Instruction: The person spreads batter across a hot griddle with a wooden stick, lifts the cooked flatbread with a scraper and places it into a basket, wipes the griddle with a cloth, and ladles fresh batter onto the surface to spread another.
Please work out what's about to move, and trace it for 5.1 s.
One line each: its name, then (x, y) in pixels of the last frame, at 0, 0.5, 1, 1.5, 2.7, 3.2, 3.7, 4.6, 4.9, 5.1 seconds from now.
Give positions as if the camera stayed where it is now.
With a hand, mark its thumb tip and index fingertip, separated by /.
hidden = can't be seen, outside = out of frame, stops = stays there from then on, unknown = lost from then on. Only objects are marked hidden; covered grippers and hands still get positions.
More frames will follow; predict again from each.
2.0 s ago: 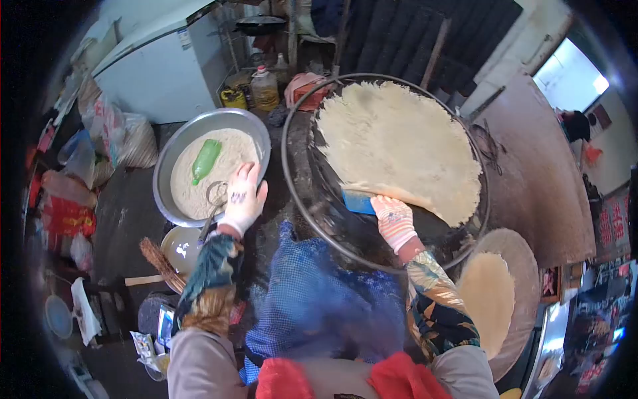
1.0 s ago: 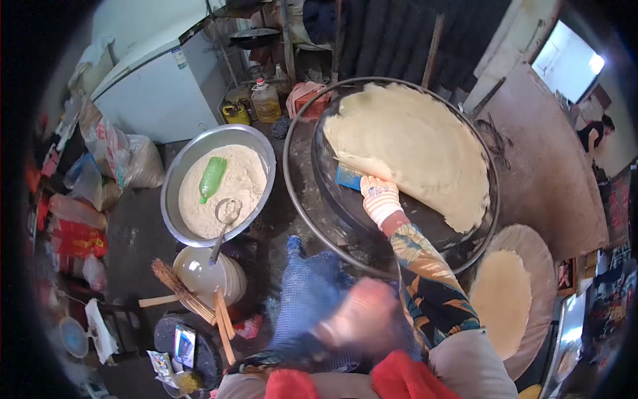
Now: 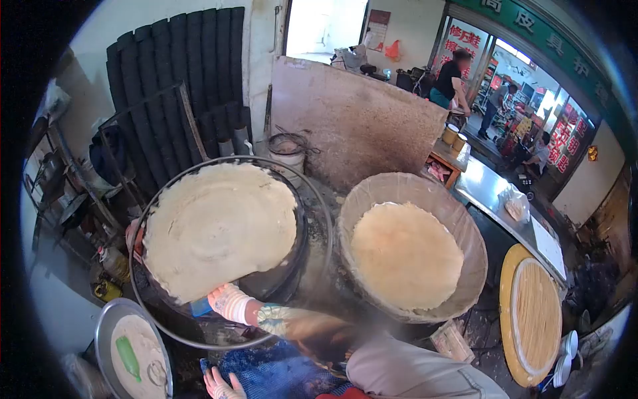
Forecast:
large thin flatbread: (221, 227) (185, 235) (179, 237) (193, 232) (197, 223) (199, 218) (211, 212) (231, 226) stops
blue plastic scraper: (202, 306) (186, 285) (179, 281) (179, 282) (172, 259) (176, 250) (188, 235) (370, 323) (415, 335) (446, 341)
left hand: (231, 378)/(213, 369) (144, 349)/(127, 335) (164, 329)/(163, 324) (267, 371)/(254, 357) (298, 345)/(297, 333) (286, 368)/(279, 361) (288, 368)/(283, 361) unknown
right hand: (218, 305)/(213, 295) (198, 283)/(195, 279) (193, 282)/(187, 275) (190, 279)/(185, 274) (184, 257)/(183, 254) (188, 251)/(186, 246) (200, 236)/(196, 230) unknown

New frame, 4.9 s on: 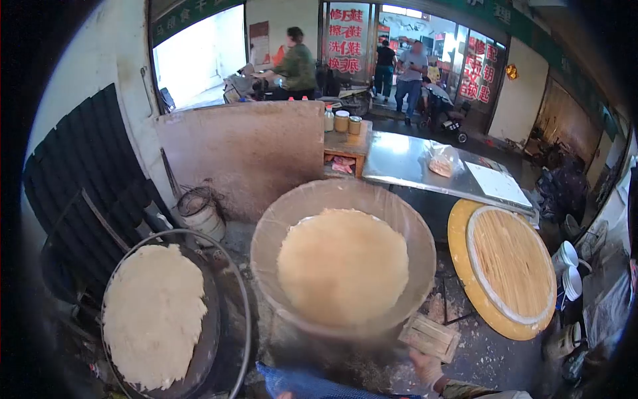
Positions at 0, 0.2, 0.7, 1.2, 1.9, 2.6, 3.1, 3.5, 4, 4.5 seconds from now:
large thin flatbread: (155, 315) (155, 315) (155, 327) (164, 326) (243, 303) (338, 266) stops
blue plastic scraper: (381, 344) (421, 333) (414, 329) (421, 338) stops

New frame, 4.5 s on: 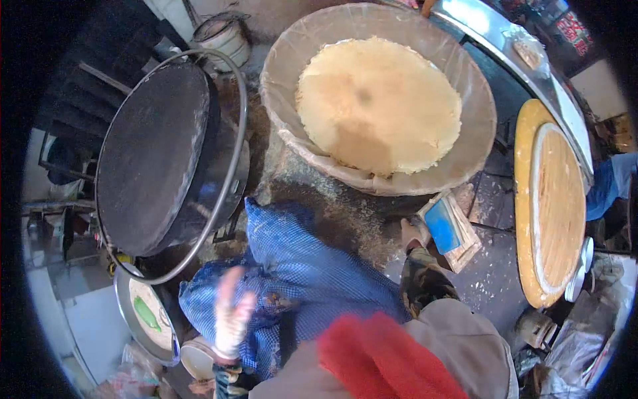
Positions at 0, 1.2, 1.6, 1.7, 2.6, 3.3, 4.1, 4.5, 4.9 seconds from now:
round black griddle with metal ring: (157, 158) (157, 158) (157, 158) (157, 158) (157, 158) (157, 158) (149, 176) (147, 173) (151, 170)
dark grey wiping cloth: hidden hidden hidden hidden (185, 130) (160, 182) (173, 151) (136, 242) (159, 195)
left hand: (254, 307)/(238, 277) (369, 321)/(391, 317) (252, 358)/(276, 341) (230, 356)/(249, 337) outside (131, 310)/(117, 299) (242, 259)/(240, 257) (198, 296)/(190, 295) (180, 306)/(171, 310)
right hand: (402, 219)/(405, 224) (391, 262)/(396, 265) (400, 253)/(403, 260) (392, 244)/(396, 249) (225, 159)/(222, 137) (167, 187)/(155, 163) (172, 162)/(175, 130) (138, 250)/(127, 226) (161, 200)/(152, 177)

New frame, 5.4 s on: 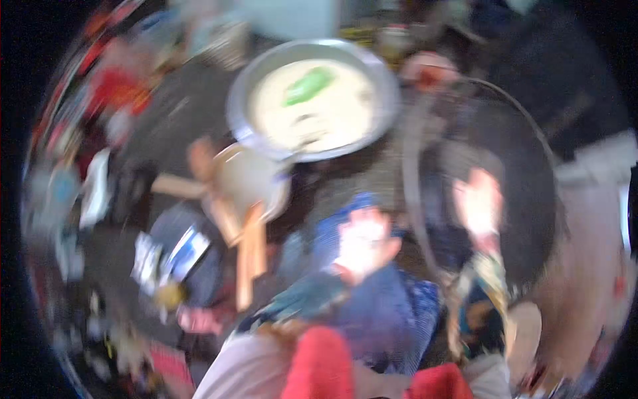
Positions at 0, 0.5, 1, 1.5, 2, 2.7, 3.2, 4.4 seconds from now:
dark grey wiping cloth: (469, 182) (530, 204) (533, 251) (524, 271) (533, 210) (526, 273) (484, 178) hidden
left hand: (394, 243)/(384, 221) (391, 158)/(406, 130) (414, 231)/(412, 224) (416, 319)/(423, 310) (382, 282)/(396, 260) (389, 284)/(400, 259) (416, 176)/(409, 167) outside/(424, 394)
right hand: (463, 187)/(475, 186) (525, 198)/(532, 205) (525, 251)/(529, 252) (518, 269)/(526, 266) (529, 202)/(536, 210) (522, 268)/(535, 273) (472, 180)/(492, 175) (366, 390)/(368, 391)

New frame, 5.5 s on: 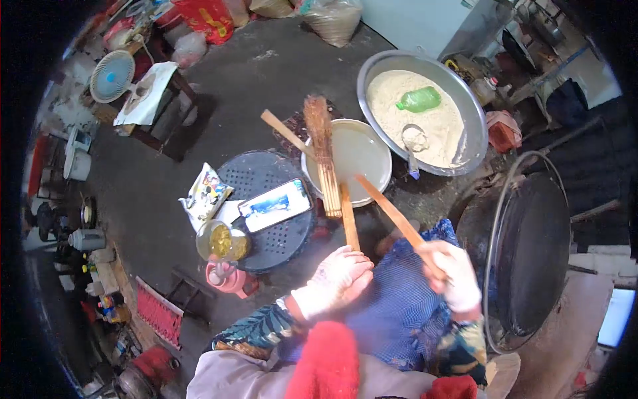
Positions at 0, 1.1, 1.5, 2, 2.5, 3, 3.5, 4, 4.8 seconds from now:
long flat wooden spreading stick: (401, 223) (511, 216) (514, 213) (511, 211) (535, 290) (535, 299) (538, 323) (537, 337) (525, 316)
metal ladle with blue handle: (413, 148) (442, 138) (446, 132) (454, 162) (411, 150) (534, 185) (528, 301) (577, 252) (430, 164)
left hand: (367, 275)/(374, 265) (442, 162)/(439, 160) (439, 138)/(436, 132) (451, 182)/(448, 182) (413, 179)/(410, 186) (533, 246)/(529, 235) (507, 308)/(523, 310) (529, 300)/(546, 289) (425, 191)/(426, 177)
right hand: (434, 254)/(420, 251) (460, 272)/(457, 274) (456, 274)/(454, 273) (462, 274)/(460, 275) (497, 310)/(495, 303) (494, 317)/(492, 322) (503, 336)/(500, 338) (510, 348)/(511, 346) (496, 357)/(493, 360)

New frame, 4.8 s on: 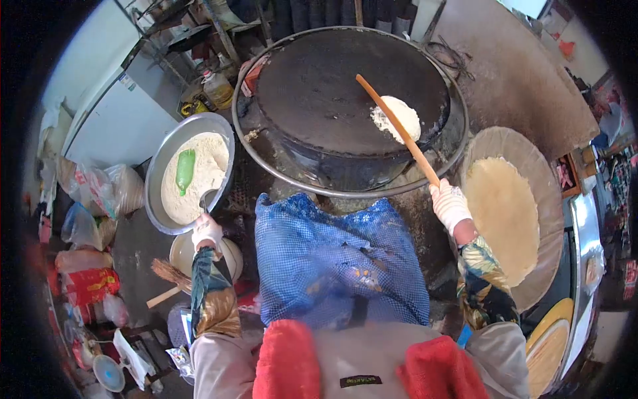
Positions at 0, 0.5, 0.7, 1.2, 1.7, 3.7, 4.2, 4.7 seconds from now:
long flat wooden spreading stick: (399, 130) (399, 124) (393, 124) (390, 122) (392, 116) (380, 117) (407, 117) (408, 122)
left hand: (215, 223)/(208, 217) (370, 214)/(362, 191) (365, 213)/(360, 191) (350, 211)/(345, 188) (334, 208)/(322, 185) (299, 189)/(298, 185) (347, 217)/(335, 192) (322, 207)/(310, 185)
right hand: (433, 187)/(441, 189) (431, 180)/(441, 182) (425, 182)/(434, 185) (427, 173)/(437, 175) (427, 174)/(434, 176) (415, 180)/(426, 185) (432, 171)/(442, 174) (437, 176)/(444, 179)

